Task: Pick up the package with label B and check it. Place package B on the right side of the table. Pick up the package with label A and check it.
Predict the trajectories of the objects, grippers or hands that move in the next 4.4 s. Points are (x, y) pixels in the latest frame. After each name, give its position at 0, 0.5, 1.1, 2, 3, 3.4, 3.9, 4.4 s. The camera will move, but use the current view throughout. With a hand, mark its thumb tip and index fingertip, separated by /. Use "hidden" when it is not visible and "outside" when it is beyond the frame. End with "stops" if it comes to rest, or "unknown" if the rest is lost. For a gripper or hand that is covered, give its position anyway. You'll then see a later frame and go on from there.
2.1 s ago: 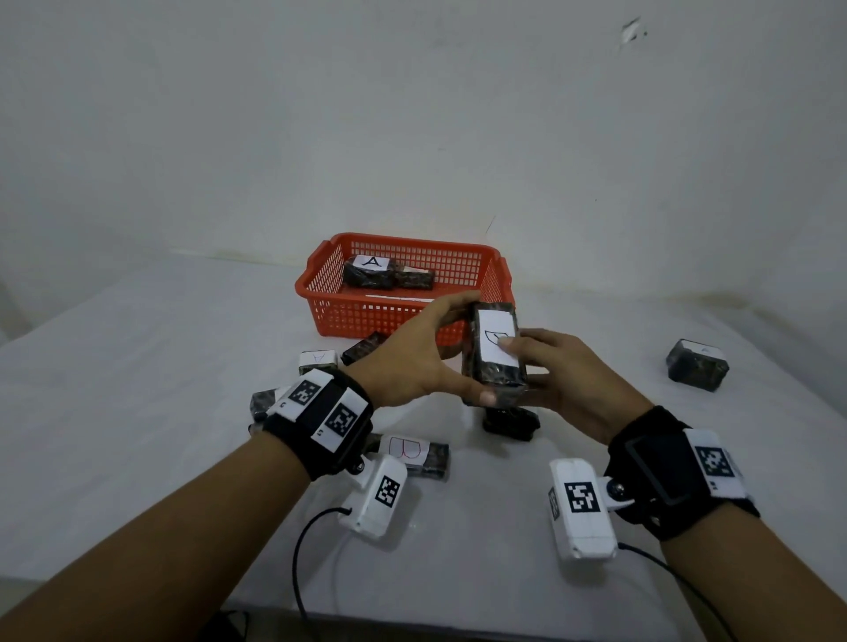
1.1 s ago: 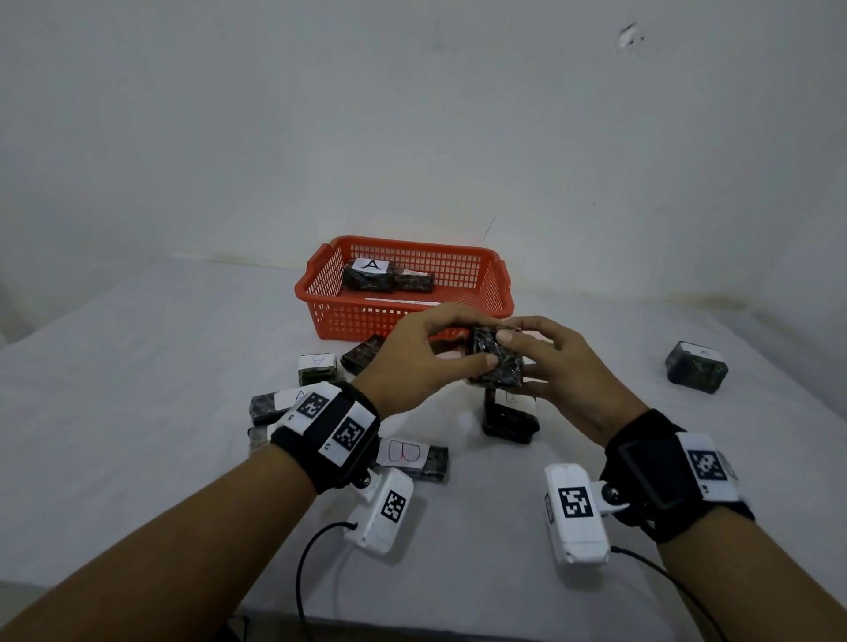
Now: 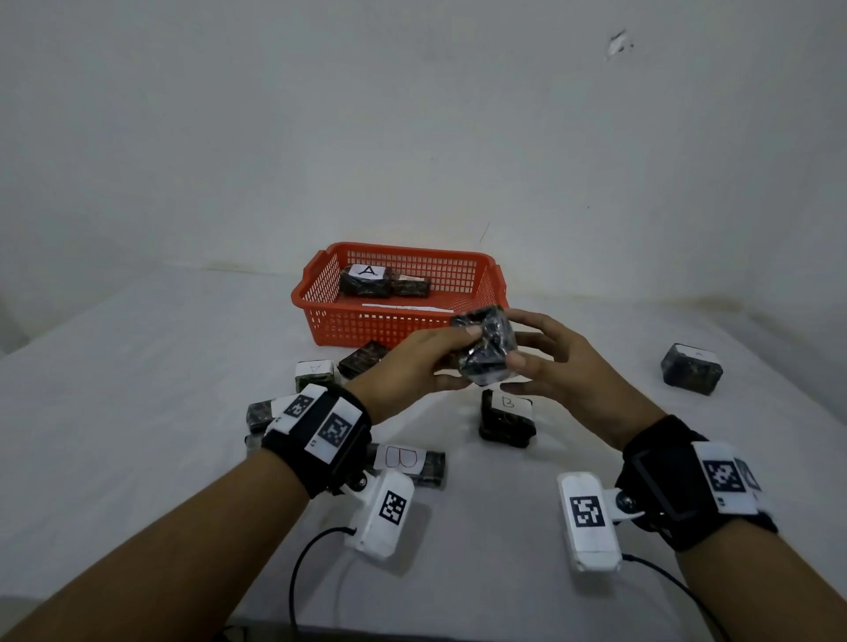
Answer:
large dark wrapped package labeled B: (484, 345) (543, 346) (699, 396) (763, 401) (744, 395) (765, 389) stops
flat wide dark package labeled A: (363, 360) (363, 360) (363, 360) (363, 360) (363, 360) (363, 360) (363, 360) (390, 369)
left hand: (479, 330)/(491, 332) (512, 290)/(527, 311) (703, 352)/(682, 384) unknown
right hand: (508, 363)/(499, 313) (573, 359)/(562, 338) (763, 391)/(748, 399) (838, 396)/(836, 405) outside (689, 358)/(711, 323) (435, 385)/(458, 329) (379, 408)/(398, 373)

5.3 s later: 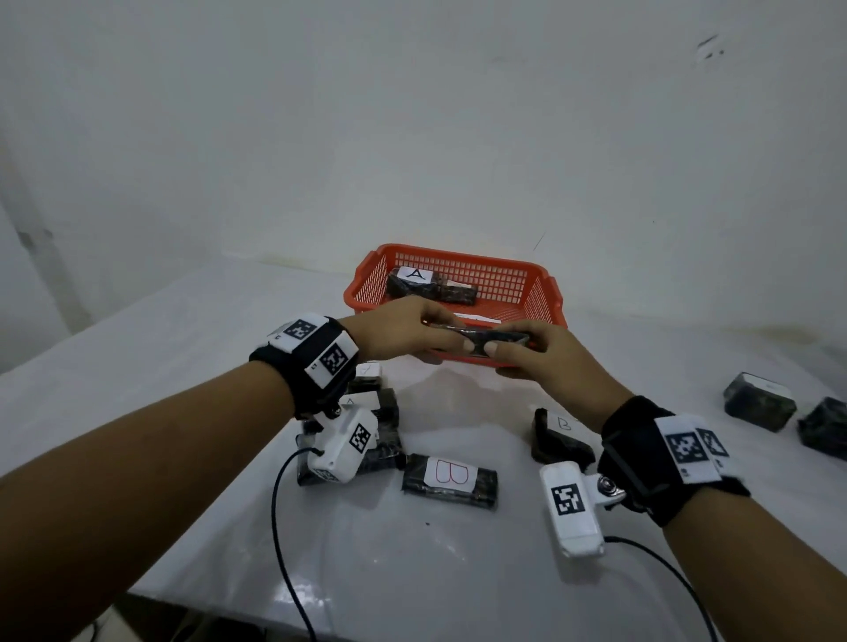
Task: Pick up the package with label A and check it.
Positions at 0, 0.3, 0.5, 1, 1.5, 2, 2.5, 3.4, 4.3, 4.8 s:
flat wide dark package labeled A: (479, 339) (498, 336) (508, 340) (509, 349) (520, 357) (516, 361) (517, 363) (524, 367) (519, 368) (533, 351)
left hand: (468, 343)/(468, 334) (488, 332)/(487, 330) (491, 334)/(494, 330) (489, 358)/(491, 332) (492, 361)/(500, 341) (491, 380)/(493, 334) (492, 356)/(499, 334) (508, 358)/(511, 340) (497, 379)/(502, 345) (520, 355)/(518, 344)
right hand: (486, 346)/(489, 332) (508, 341)/(505, 332) (519, 336)/(512, 335) (521, 360)/(518, 337) (522, 374)/(521, 342) (534, 358)/(527, 324) (535, 355)/(533, 338) (545, 351)/(536, 343) (547, 352)/(523, 353) (547, 367)/(542, 343)

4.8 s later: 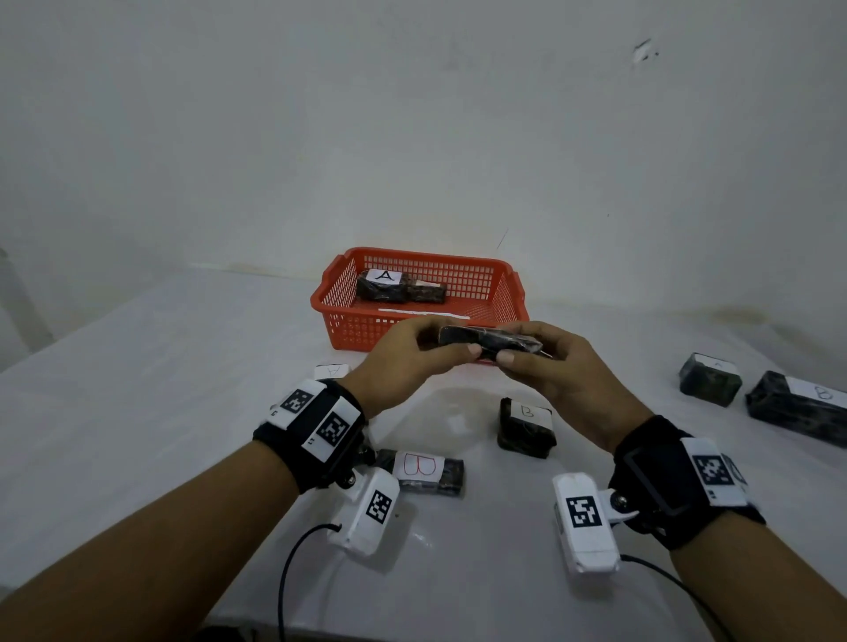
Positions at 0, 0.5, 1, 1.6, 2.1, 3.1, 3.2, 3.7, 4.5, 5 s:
flat wide dark package labeled A: (490, 343) (490, 349) (496, 358) (492, 363) (494, 369) (489, 364) (491, 365) (489, 359) (498, 367) (501, 370)
left hand: (475, 347)/(475, 337) (472, 369)/(463, 323) (473, 383)/(471, 336) (472, 391)/(469, 331) (470, 362)/(473, 332) (469, 360)/(469, 327) (474, 363)/(476, 330) (468, 375)/(466, 348) (489, 385)/(486, 340) (492, 395)/(488, 345)
right hand: (500, 357)/(498, 335) (504, 371)/(499, 329) (491, 380)/(496, 339) (505, 361)/(506, 329) (514, 346)/(504, 340) (506, 369)/(505, 349) (509, 370)/(507, 350) (508, 360)/(487, 350) (500, 374)/(507, 342) (506, 394)/(503, 344)

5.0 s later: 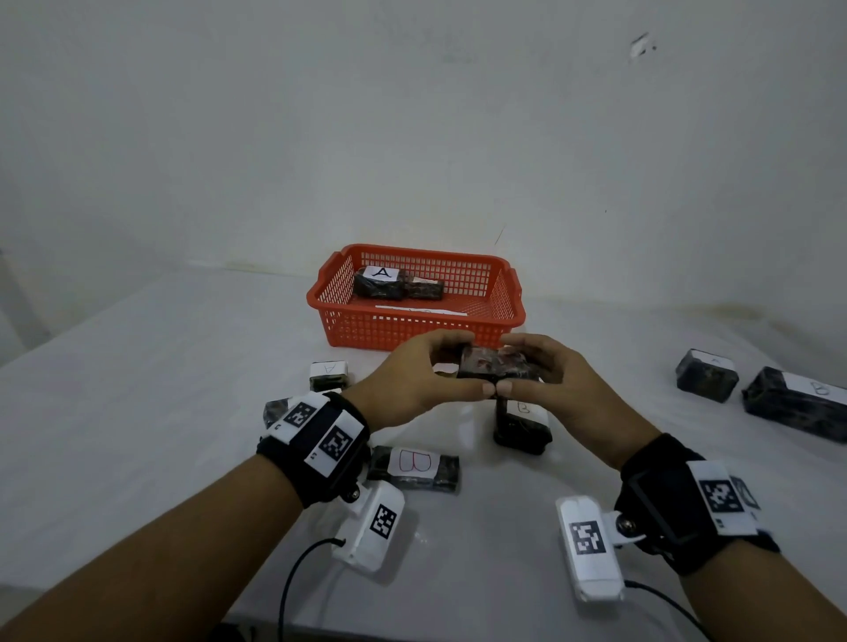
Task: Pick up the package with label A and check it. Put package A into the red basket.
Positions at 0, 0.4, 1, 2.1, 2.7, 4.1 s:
flat wide dark package labeled A: (496, 365) (499, 364) (505, 370) (496, 360) (501, 358) (478, 351)
left hand: (487, 390)/(484, 340) (495, 392)/(478, 340) (495, 419)/(484, 320) (489, 361)/(477, 322) (488, 389)/(475, 327) (456, 337)/(459, 314)
right hand: (501, 389)/(499, 339) (502, 389)/(503, 339) (511, 361)/(505, 340) (501, 374)/(497, 339) (510, 390)/(506, 334) (499, 329)/(488, 326)

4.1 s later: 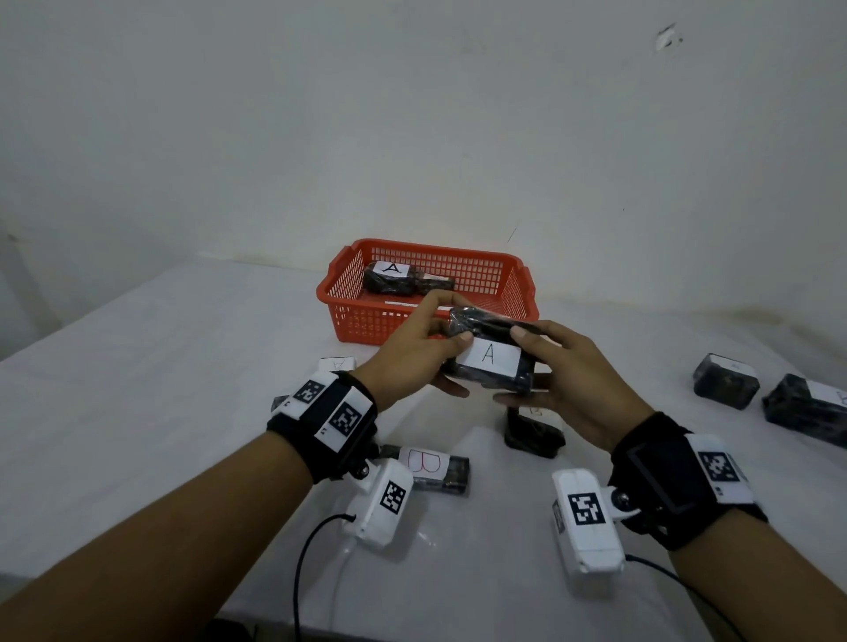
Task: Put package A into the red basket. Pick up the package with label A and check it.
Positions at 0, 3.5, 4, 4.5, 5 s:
flat wide dark package labeled A: (491, 351) hidden (477, 296) stops

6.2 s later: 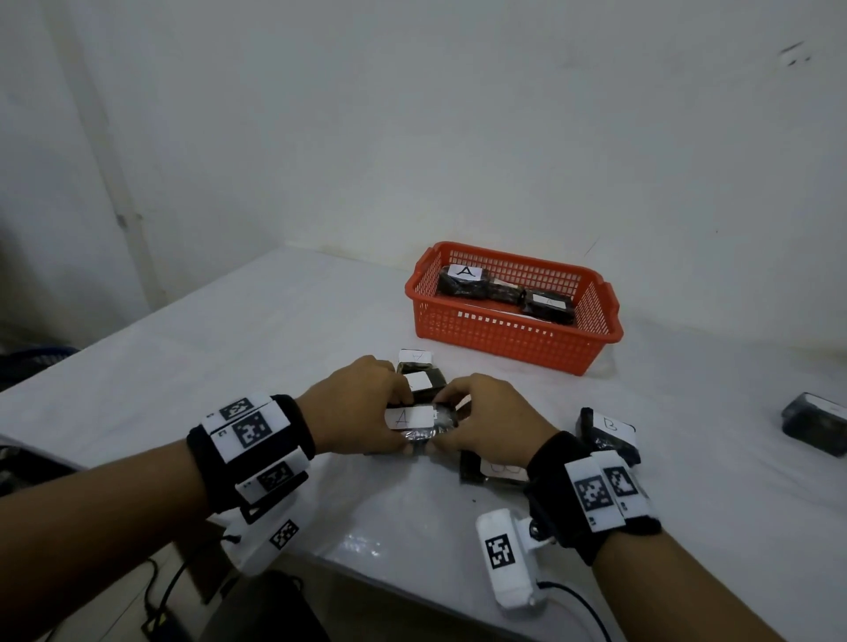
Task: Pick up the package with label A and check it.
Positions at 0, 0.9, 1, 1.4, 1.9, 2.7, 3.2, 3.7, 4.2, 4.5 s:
long shiny wrapped package labeled A: (421, 422) (478, 383) (485, 383) (491, 379) (491, 384) (497, 390) (503, 397) (505, 398) (503, 402) (502, 407)
left hand: (415, 440)/(410, 404) (475, 388)/(469, 369) (482, 388)/(478, 369) (480, 402)/(481, 354) (477, 408)/(481, 362) (487, 414)/(490, 373) (501, 408)/(495, 364) (487, 395)/(496, 375) (487, 393)/(494, 377) (484, 399)/(493, 381)
right hand: (435, 438)/(436, 403) (492, 409)/(497, 370) (497, 401)/(501, 372) (521, 411)/(524, 368) (522, 416)/(526, 373) (516, 421)/(519, 377) (524, 400)/(517, 380) (534, 392)/(524, 383) (535, 398)/(525, 386) (523, 411)/(519, 392)

